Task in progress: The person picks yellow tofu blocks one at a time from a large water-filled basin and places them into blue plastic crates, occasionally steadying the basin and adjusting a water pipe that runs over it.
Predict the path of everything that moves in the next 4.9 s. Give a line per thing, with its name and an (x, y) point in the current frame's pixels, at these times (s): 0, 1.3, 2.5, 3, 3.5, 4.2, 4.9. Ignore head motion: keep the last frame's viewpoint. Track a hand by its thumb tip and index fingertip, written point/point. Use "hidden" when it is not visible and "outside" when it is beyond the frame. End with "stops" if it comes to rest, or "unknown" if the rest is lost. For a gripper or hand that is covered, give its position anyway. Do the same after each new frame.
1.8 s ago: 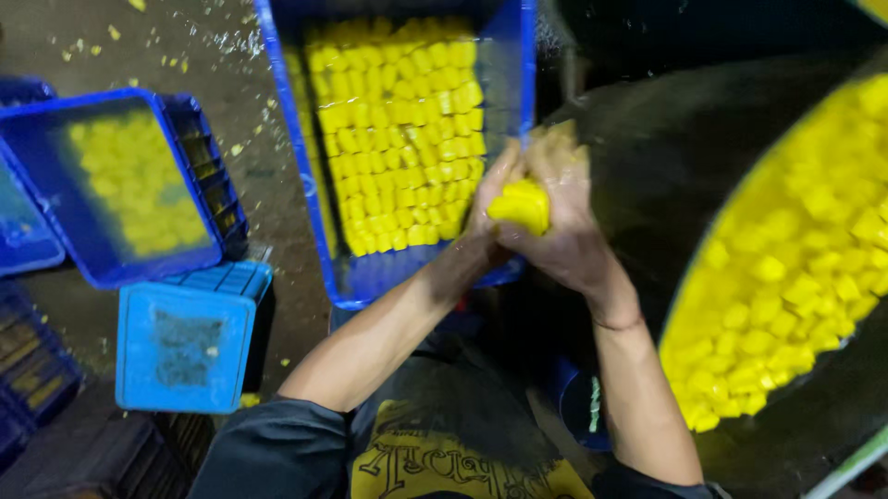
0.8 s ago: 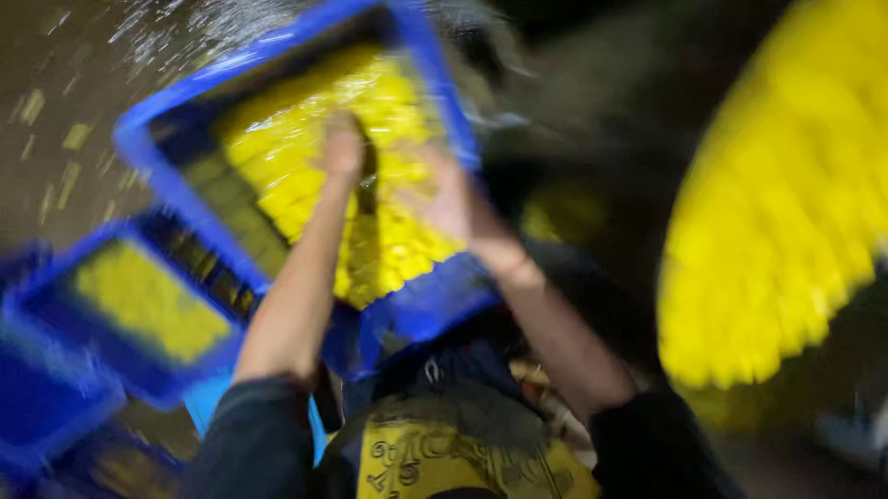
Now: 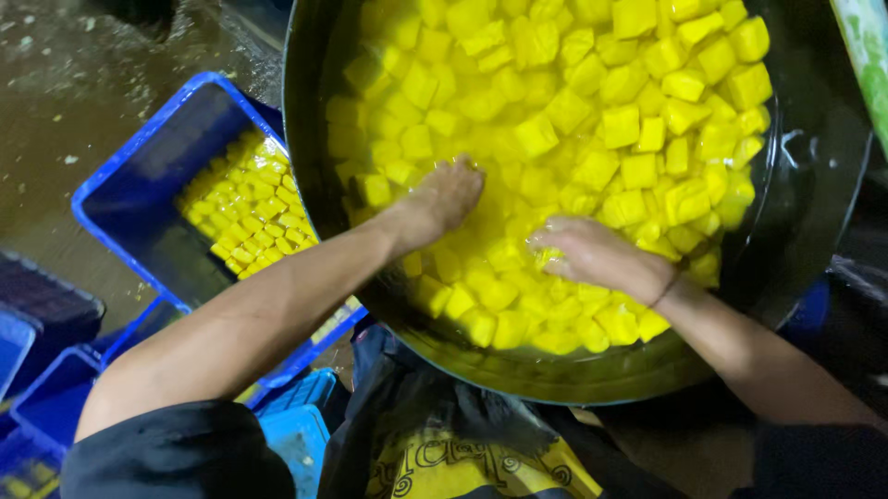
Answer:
stack of yellow tofu blocks: hidden (530, 65) (280, 242) hidden hidden hidden hidden
left hand: (464, 200)/(468, 189) (494, 37)/(520, 17) (246, 223)/(282, 185) (287, 244)/(261, 233) (239, 174)/(193, 162) (509, 195)/(520, 188) (527, 165)/(533, 139)
right hand: (547, 266)/(533, 245) (536, 40)/outside (249, 267)/(232, 226) (199, 248)/(198, 202) (223, 266)/(215, 236) (574, 226)/(574, 199) (551, 57)/(551, 25)

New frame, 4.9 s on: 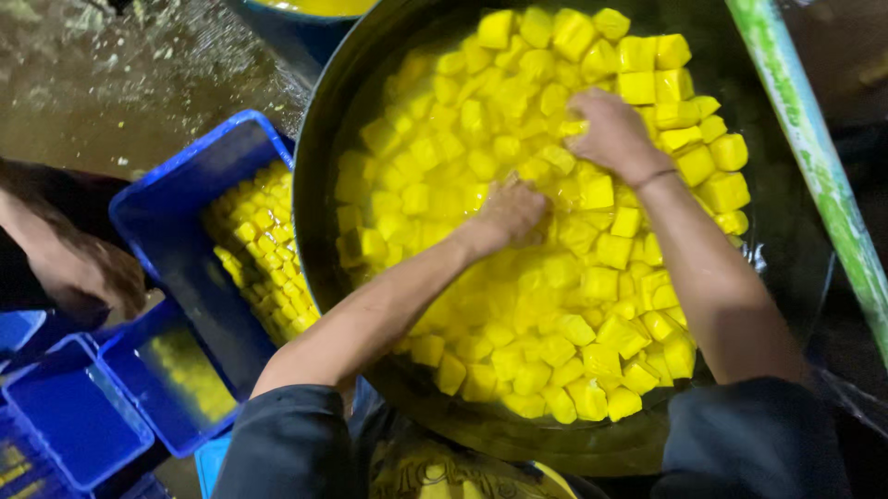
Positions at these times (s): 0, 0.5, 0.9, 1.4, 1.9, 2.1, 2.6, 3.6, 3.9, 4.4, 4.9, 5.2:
stack of yellow tofu blocks: hidden (542, 152) (496, 121) (273, 116) (281, 248) (274, 222) hidden hidden hidden hidden hidden hidden
stack of yellow tofu blocks: hidden hidden hidden hidden hidden hidden hidden hidden hidden (513, 152) (531, 134) (501, 129)
left hand: (535, 230)/(543, 206) (526, 122)/(553, 113) (462, 96)/(484, 83) (225, 105)/(235, 73) (278, 222)/(301, 197) (244, 226)/(292, 202) (279, 249)/(249, 238) (515, 240)/(522, 225) (498, 222)/(515, 205) (507, 166)/(515, 136) (511, 108)/(537, 92) (477, 99)/(501, 78)
right hand: (566, 137)/(568, 109) (551, 158)/(560, 138) (516, 70)/(500, 62) (414, 160)/(418, 137) (242, 281)/(229, 220) (232, 233)/(236, 219) (195, 228)/(222, 197) (566, 289)/(580, 268) (586, 248)/(579, 231) (545, 123)/(525, 95) (539, 144)/(547, 120) (488, 114)/(494, 77)

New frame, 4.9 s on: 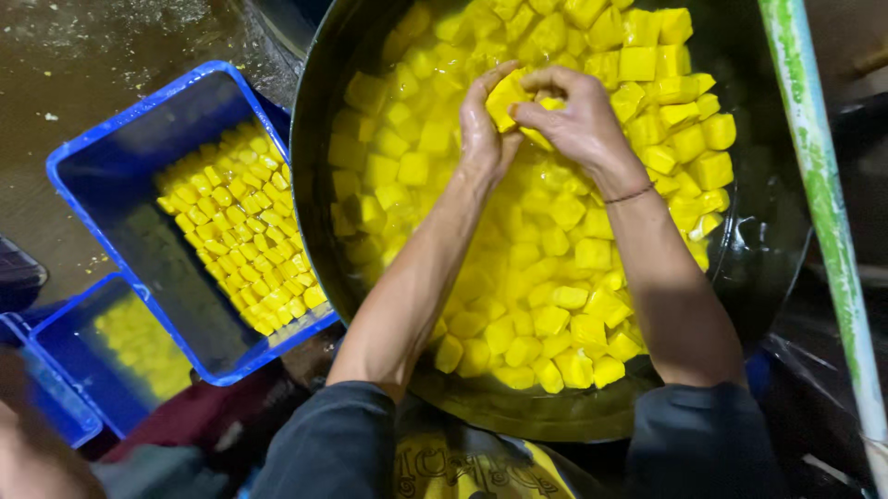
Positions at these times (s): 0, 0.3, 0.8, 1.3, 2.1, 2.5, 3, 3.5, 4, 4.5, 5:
stack of yellow tofu blocks: (511, 101) (483, 93) (284, 59) (253, 155) (235, 129) hidden hidden hidden hidden hidden hidden
stack of yellow tofu blocks: hidden hidden hidden hidden hidden hidden hidden hidden (514, 122) (475, 87) (507, 97)
left hand: (490, 73)/(516, 59) (458, 62)/(482, 41) (221, 31)/(242, 13) (225, 139)/(240, 104) (274, 134)/(271, 130) (297, 199)/(283, 172) (328, 152)/(318, 128) (424, 258)/(426, 263) (527, 132)/(513, 104) (473, 103)/(483, 55) (483, 65)/(499, 52)
right hand: (519, 110)/(527, 87) (472, 75)/(480, 36) (415, 107)/(411, 75) (327, 176)/(322, 128) (215, 137)/(238, 113) (205, 133)/(227, 122) (368, 267)/(384, 244) (526, 260)/(512, 246) (540, 77)/(554, 68) (534, 66)/(533, 58) (519, 102)/(527, 74)

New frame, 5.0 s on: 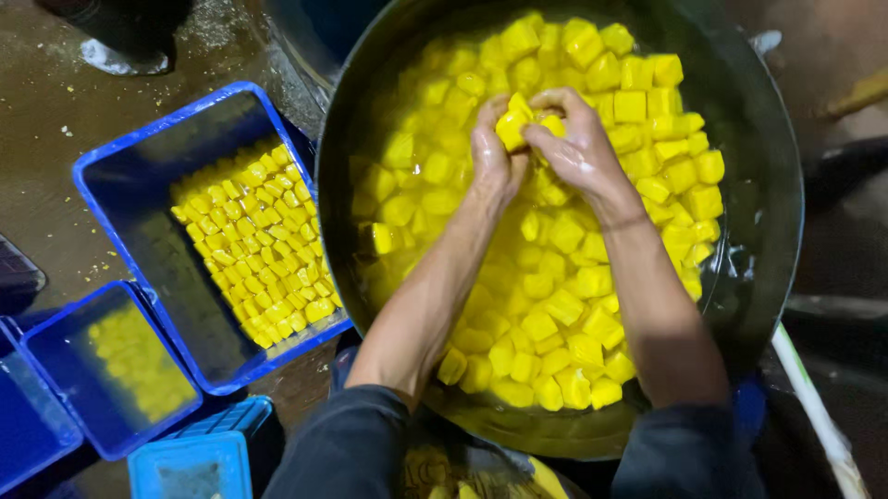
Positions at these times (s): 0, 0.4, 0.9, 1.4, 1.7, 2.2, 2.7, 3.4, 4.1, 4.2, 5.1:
stack of yellow tofu blocks: (516, 125) (424, 59) (279, 132) (249, 217) (176, 174) hidden hidden hidden hidden hidden hidden
stack of yellow tofu blocks: hidden hidden hidden hidden hidden hidden hidden hidden (513, 156) (514, 152) (299, 136)
left hand: (495, 95)/(509, 85) (382, 38)/(405, 24) (244, 124)/(258, 90) (213, 201)/(261, 179) (205, 191)/(193, 190) (215, 209)/(193, 201) (418, 265)/(447, 247) (445, 233)/(444, 233) (496, 123)/(518, 120) (498, 123)/(521, 115) (259, 123)/(273, 92)
right hand: (528, 129)/(537, 105) (454, 105)/(453, 94) (370, 176)/(360, 138) (204, 229)/(203, 193) (152, 180)/(175, 157) (178, 171)/(186, 151) (509, 284)/(514, 262) (510, 169)/(530, 164) (523, 169)/(531, 143) (518, 155)/(530, 131) (349, 212)/(351, 174)

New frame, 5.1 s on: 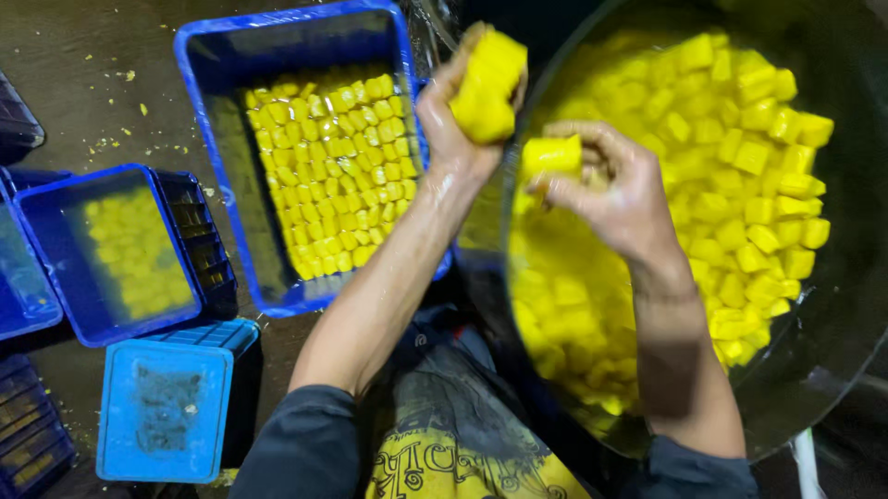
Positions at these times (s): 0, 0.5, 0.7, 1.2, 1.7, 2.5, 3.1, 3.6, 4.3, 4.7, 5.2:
large dark round basin: (694, 222) (694, 222) (694, 222) (694, 222) (694, 222) (694, 222) (694, 222) (694, 222) (694, 222) (694, 222) (649, 217)
green and white water pipe: (806, 464) (806, 464) (806, 464) (806, 464) (806, 464) (819, 360) (822, 370) (845, 382) (833, 407) (862, 431) (862, 431)
stack of yellow tofu blocks: (488, 86) (385, 168) (362, 85) hidden hidden hidden hidden hidden hidden hidden hidden
left hand: (456, 59)/(481, 30) (348, 134)/(395, 135) (352, 98)/(362, 98) (342, 134)/(329, 99) (448, 162)/(448, 123) (485, 193)/(486, 147) (480, 188)/(485, 146) (481, 189)/(482, 156) (478, 188)/(480, 154) (441, 205)/(380, 170) (487, 310)/(436, 249)
right hand: (543, 186)/(550, 146) (343, 173)/(353, 133) (344, 77)/(357, 67) (341, 83)/(369, 57) (745, 420)/(800, 427) (790, 378)/(792, 385) (789, 380)/(805, 392) (804, 395)/(816, 412) (781, 410)/(807, 396) (822, 400)/(833, 397) (769, 319)/(800, 300)

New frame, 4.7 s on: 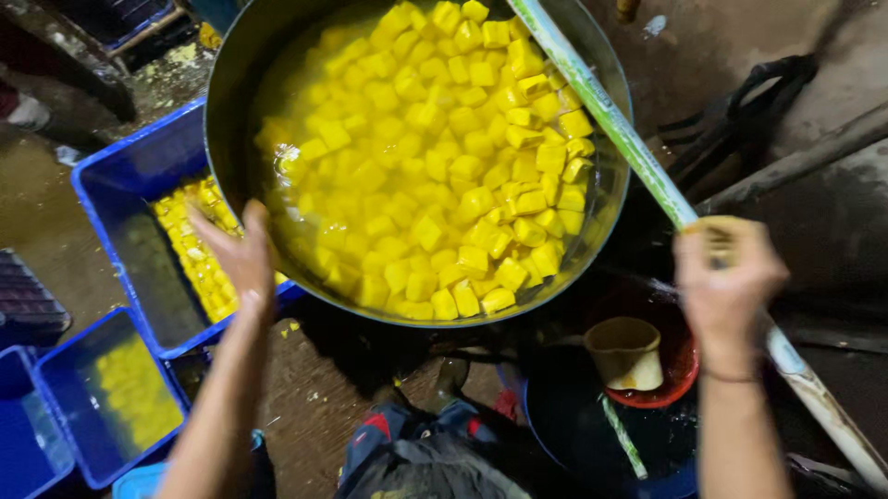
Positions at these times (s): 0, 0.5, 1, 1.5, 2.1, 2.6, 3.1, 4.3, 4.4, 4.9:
large dark round basin: (419, 139) (425, 144) (427, 152) (408, 160) (417, 154) (418, 149) (394, 162) (399, 148) (399, 147) (387, 158)
green and white water pipe: (687, 222) (687, 222) (687, 222) (687, 222) (687, 222) (687, 222) (687, 222) (751, 186) (747, 182) (767, 187)
left hand: (255, 205)/(188, 193) (329, 280)/(267, 243) (352, 248)/(285, 184) (302, 166)/(271, 76) (256, 233)/(242, 199) (323, 270)/(270, 193) (210, 235)/(218, 189) (221, 209)/(222, 174) (218, 209)/(220, 177) (201, 209)/(212, 188)
right hand: (685, 231)/(701, 225) (614, 189)/(628, 158) (619, 263)/(639, 237) (496, 333)/(540, 313) (622, 187)/(666, 167) (642, 176)/(648, 171) (660, 246)/(653, 252) (721, 220)/(740, 227) (716, 219)/(738, 227) (726, 222)/(747, 233)

